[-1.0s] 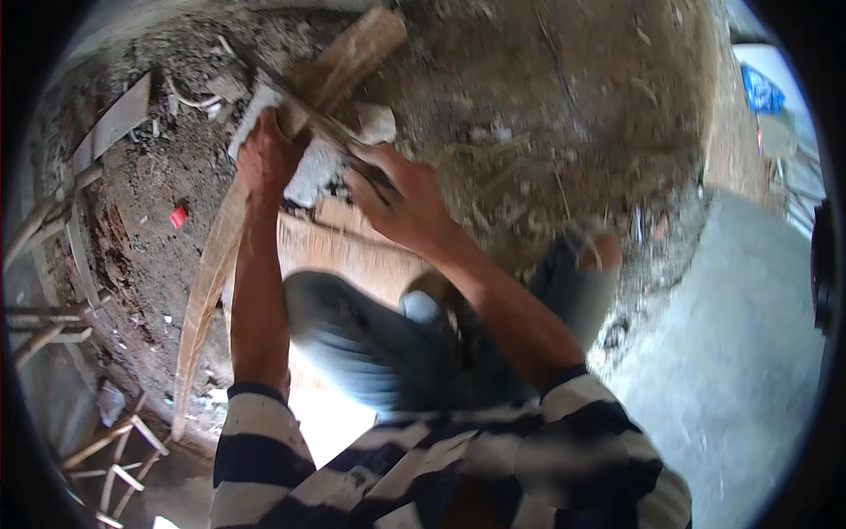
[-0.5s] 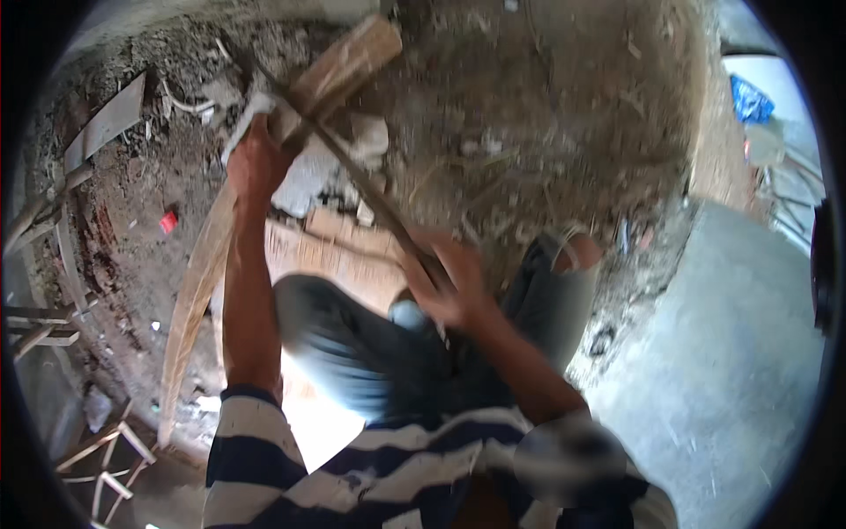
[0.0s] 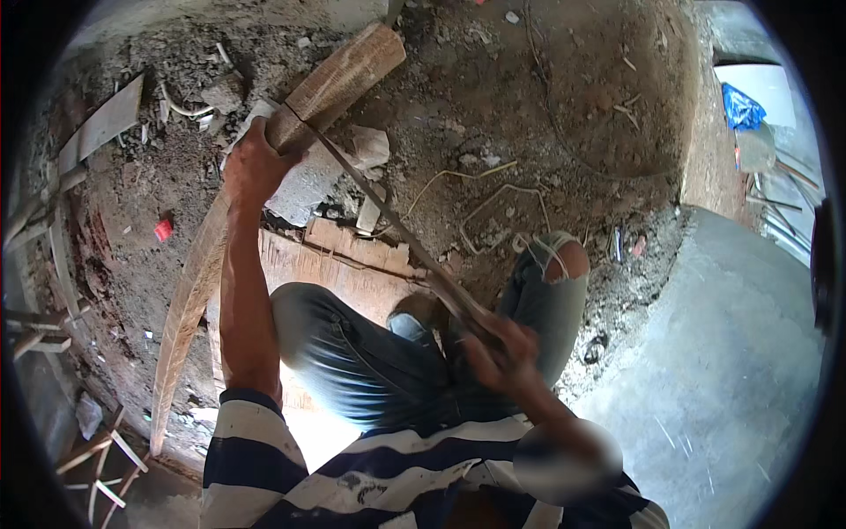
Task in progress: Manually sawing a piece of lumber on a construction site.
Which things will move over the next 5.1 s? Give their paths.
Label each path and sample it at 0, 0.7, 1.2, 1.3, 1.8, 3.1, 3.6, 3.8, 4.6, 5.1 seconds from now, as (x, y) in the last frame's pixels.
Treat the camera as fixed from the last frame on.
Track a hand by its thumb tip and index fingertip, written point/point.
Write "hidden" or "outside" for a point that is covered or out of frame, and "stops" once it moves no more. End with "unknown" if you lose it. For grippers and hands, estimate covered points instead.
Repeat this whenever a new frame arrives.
hand saw: (403, 235) (333, 116) (329, 137) (384, 215) (411, 247) (394, 237) (320, 144) (325, 140) (347, 153) (335, 160)
left hand: (302, 148)/(270, 125) (326, 142)/(292, 118) (316, 140)/(283, 116) (300, 147)/(268, 121) (290, 150)/(258, 122) (286, 149)/(252, 120) (299, 150)/(264, 124) (307, 148)/(275, 117) (314, 137)/(285, 112) (316, 140)/(281, 116)
right hand: (447, 317)/(453, 286) (379, 193)/(381, 161) (377, 216)/(385, 191) (435, 303)/(444, 270) (449, 328)/(453, 297) (441, 320)/(448, 295) (354, 232)/(360, 182) (362, 224)/(366, 177) (367, 193)/(377, 171) (357, 189)/(362, 167)

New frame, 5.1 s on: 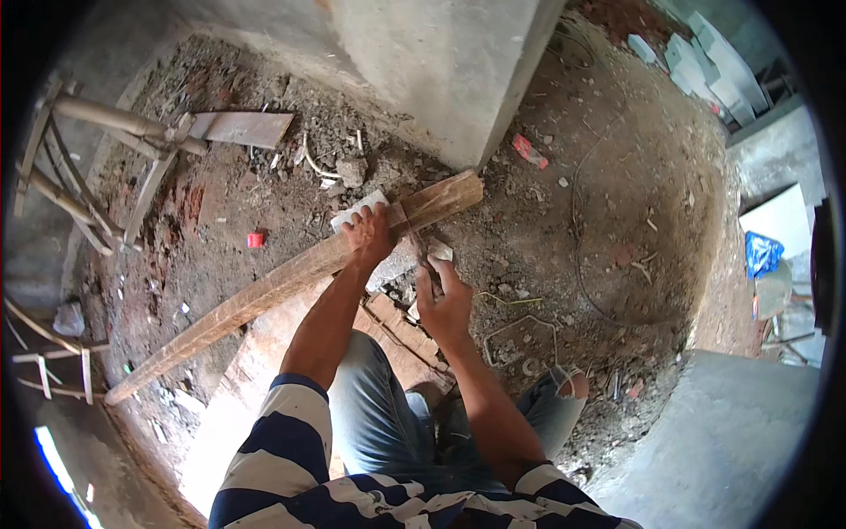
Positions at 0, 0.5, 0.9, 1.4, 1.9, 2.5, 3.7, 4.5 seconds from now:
hand saw: (416, 247) (444, 318) (439, 297) (440, 306) (447, 317) (425, 277) (406, 205) (395, 230)
left hand: (396, 237)/(379, 209) (382, 238)/(365, 206) (382, 233)/(364, 202) (378, 233)/(361, 202) (374, 228)/(356, 195) (391, 232)/(372, 198) (361, 222)/(357, 200) (377, 235)/(363, 211)
right hand: (423, 269)/(430, 258) (464, 397)/(474, 377) (451, 372)/(461, 349) (445, 371)/(458, 344) (461, 392)/(472, 368) (449, 335)/(458, 308) (401, 258)/(412, 244) (403, 257)/(408, 245)

